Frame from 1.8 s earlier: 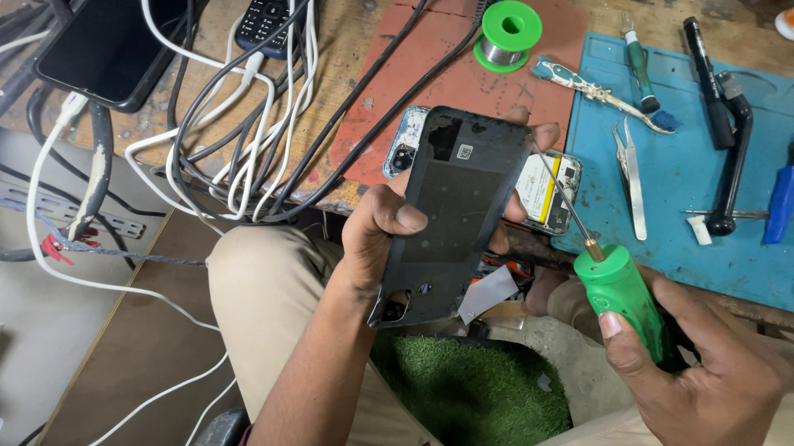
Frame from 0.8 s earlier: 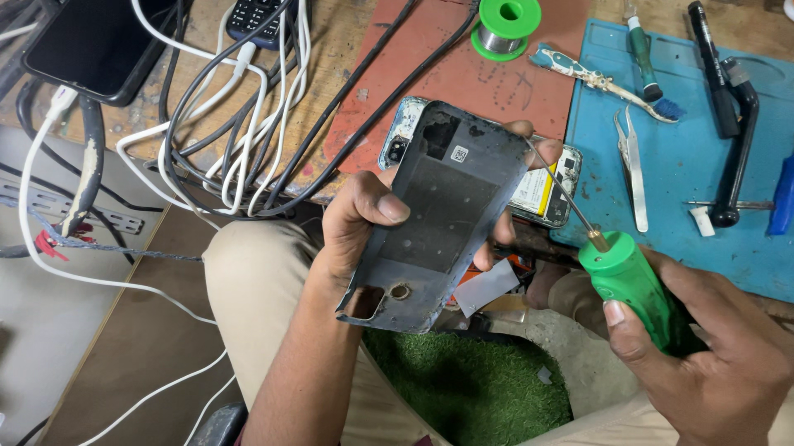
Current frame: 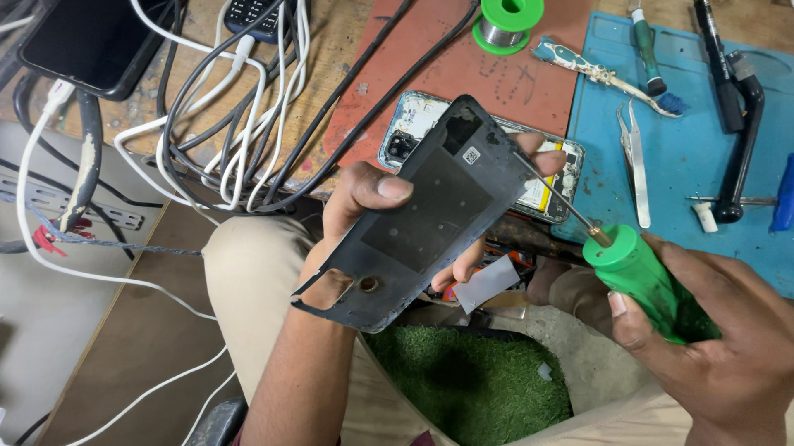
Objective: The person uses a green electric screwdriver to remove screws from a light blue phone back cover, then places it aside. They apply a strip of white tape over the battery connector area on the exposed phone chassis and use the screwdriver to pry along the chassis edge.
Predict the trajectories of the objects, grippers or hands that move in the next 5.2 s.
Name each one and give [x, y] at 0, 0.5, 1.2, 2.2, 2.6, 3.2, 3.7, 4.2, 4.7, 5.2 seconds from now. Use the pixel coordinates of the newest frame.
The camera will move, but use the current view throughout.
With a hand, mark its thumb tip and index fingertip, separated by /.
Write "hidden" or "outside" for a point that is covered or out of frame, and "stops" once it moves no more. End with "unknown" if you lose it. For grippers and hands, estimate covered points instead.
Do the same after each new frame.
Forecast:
light blue phone back cover with gray interior: [416, 217] [413, 215] [429, 222] [448, 238] [431, 224] [426, 224] [406, 208] [424, 152] [365, 121] [376, 124]
green electric screwdriver: [643, 281] [643, 283] [642, 281] [631, 286] [629, 291] [627, 293] [633, 297] [630, 308] [578, 304] [579, 304]
left hand: [390, 188]/[519, 159] [383, 187]/[520, 151] [405, 201]/[530, 159] [426, 209]/[537, 115] [412, 196]/[530, 112] [402, 196]/[530, 127] [361, 175]/[499, 100] [357, 110]/[457, 90] [291, 127]/[415, 59] [297, 137]/[436, 77]
right hand: [608, 292]/[655, 233] [607, 289]/[653, 240] [603, 289]/[651, 237] [595, 293]/[645, 240] [593, 300]/[635, 241] [595, 300]/[641, 246] [603, 313]/[639, 253] [592, 321]/[608, 269] [555, 320]/[589, 267] [556, 322]/[595, 270]

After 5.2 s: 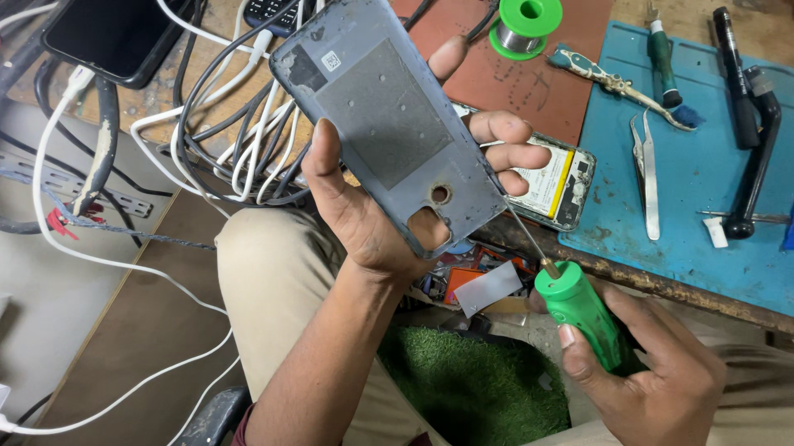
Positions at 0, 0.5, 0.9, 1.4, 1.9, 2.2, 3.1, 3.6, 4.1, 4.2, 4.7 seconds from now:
light blue phone back cover with gray interior: [388, 124] [361, 125] [328, 153] [316, 154] [296, 159] [278, 154] [315, 144] [349, 103] [471, 127] stops
green electric screwdriver: [582, 313] [543, 329] [514, 330] [522, 324] [504, 338] [512, 338] [499, 330] [532, 339] [534, 323] stops
left hand: [310, 133]/[451, 79] [264, 147]/[385, 45] [260, 218]/[327, 70] [254, 221]/[314, 71] [236, 221]/[274, 81] [239, 213]/[245, 83] [301, 212]/[285, 83] [269, 107]/[401, 46] [402, 79]/[564, 129] [402, 79]/[563, 130] [401, 84]/[556, 129]
right hand: [558, 330]/[600, 280] [526, 347]/[552, 299] [507, 349]/[520, 301] [513, 343]/[525, 298] [502, 357]/[506, 307] [510, 356]/[514, 307] [503, 352]/[502, 307] [525, 350]/[531, 302] [517, 334]/[537, 284] [517, 336]/[536, 285] [511, 341]/[528, 291]

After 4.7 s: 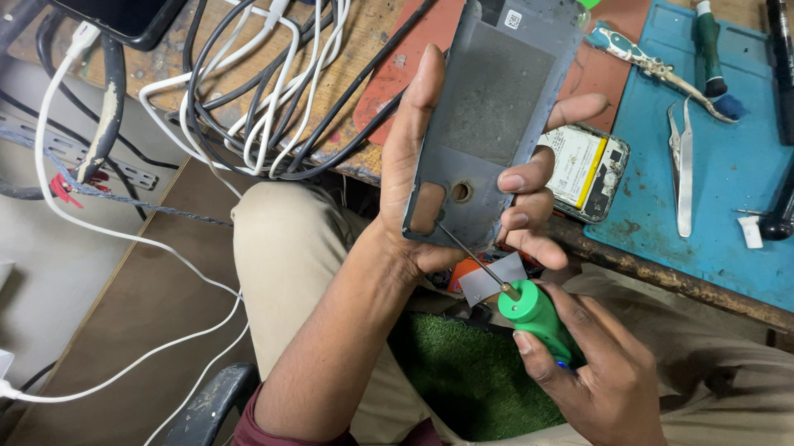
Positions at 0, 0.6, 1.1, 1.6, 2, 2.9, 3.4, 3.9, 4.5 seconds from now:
light blue phone back cover with gray interior: [490, 109] [487, 109] [488, 108] [489, 109] [487, 107] [476, 97] [449, 70] [404, 76] [386, 72]
left hand: [423, 58]/[585, 115] [418, 62]/[583, 110] [415, 61]/[581, 110] [415, 60]/[586, 109] [415, 56]/[587, 110] [391, 62]/[546, 79] [361, 67]/[497, 68] [315, 88]/[462, 41] [302, 103]/[450, 51]

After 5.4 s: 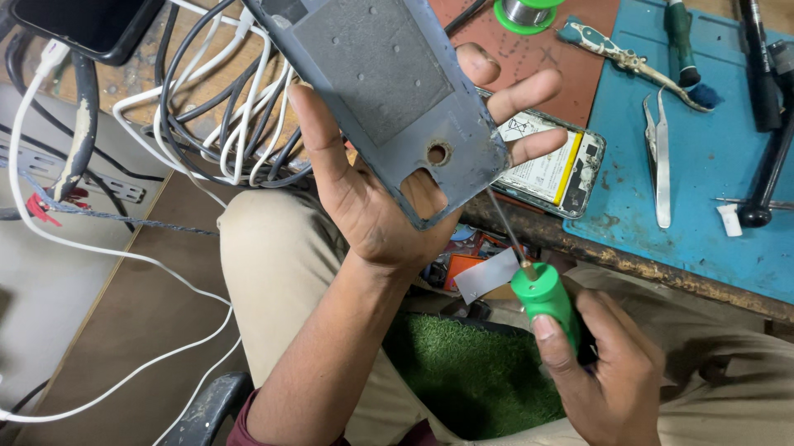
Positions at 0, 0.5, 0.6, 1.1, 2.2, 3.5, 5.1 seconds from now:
light blue phone back cover with gray interior: [380, 77] [412, 86] [413, 87] [413, 83] [435, 94] [425, 93] [401, 78]
green electric screwdriver: [548, 306] [577, 299] [583, 299] [570, 294] [547, 303] [569, 295] hidden
left hand: [292, 109]/[439, 47] [314, 118]/[477, 107] [315, 117]/[483, 113] [323, 111]/[496, 111] [351, 118]/[510, 125] [345, 112]/[497, 104] [340, 93]/[449, 86]
right hand: [547, 314]/[561, 286] [567, 308]/[581, 270] [573, 309]/[586, 268] [560, 313]/[572, 265] [541, 315]/[560, 265] [552, 307]/[578, 261] unknown

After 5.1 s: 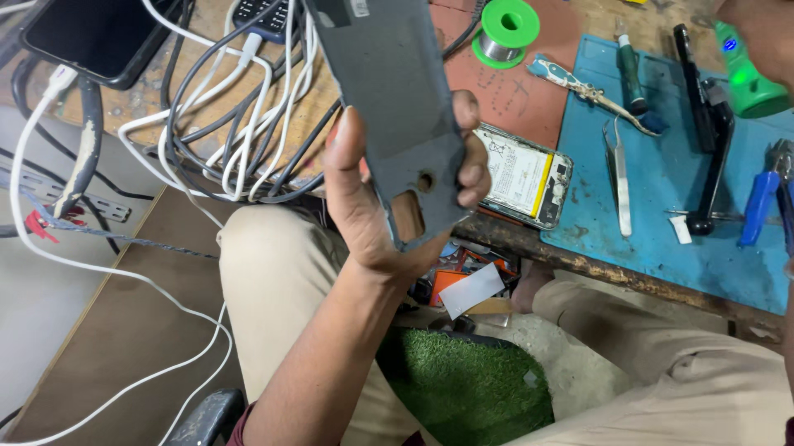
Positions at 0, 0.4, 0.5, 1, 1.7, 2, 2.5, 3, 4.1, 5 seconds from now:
light blue phone back cover with gray interior: [392, 105] [433, 120] [453, 138] [614, 272] [586, 296] [553, 315] [521, 351] [486, 281] [645, 179] [645, 179]
exposed phone chassis: [502, 170] [502, 170] [502, 170] [502, 170] [502, 170] [502, 170] [502, 170] [502, 170] [469, 179] [480, 159]
left hand: [337, 118]/[435, 113] [369, 104]/[505, 128] [380, 116]/[523, 125] [597, 263]/[592, 227] [606, 304]/[599, 277] [586, 294]/[565, 280] [509, 297]/[501, 314] [398, 258]/[415, 264] [458, 241]/[412, 164] [485, 204]/[415, 136]

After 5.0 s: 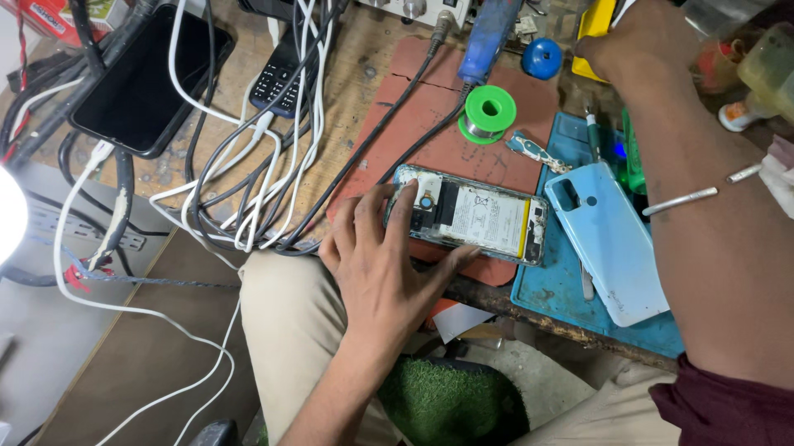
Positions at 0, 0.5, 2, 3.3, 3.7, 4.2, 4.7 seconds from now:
exposed phone chassis: [465, 214] [465, 183] [465, 182] [465, 182] [465, 182] [465, 182] [462, 197]
yellow tape dispenser: [597, 37] hidden [537, 279] [368, 55] stops
strip of white tape: hidden hidden [564, 342] [565, 342] [541, 348] [663, 311] [544, 219]
left hand: [470, 250]/[408, 188] [478, 220]/[413, 168] [531, 344]/[551, 256] [488, 275]/[490, 242] [526, 367]/[517, 356] [520, 244]/[518, 155] [485, 240]/[512, 162]

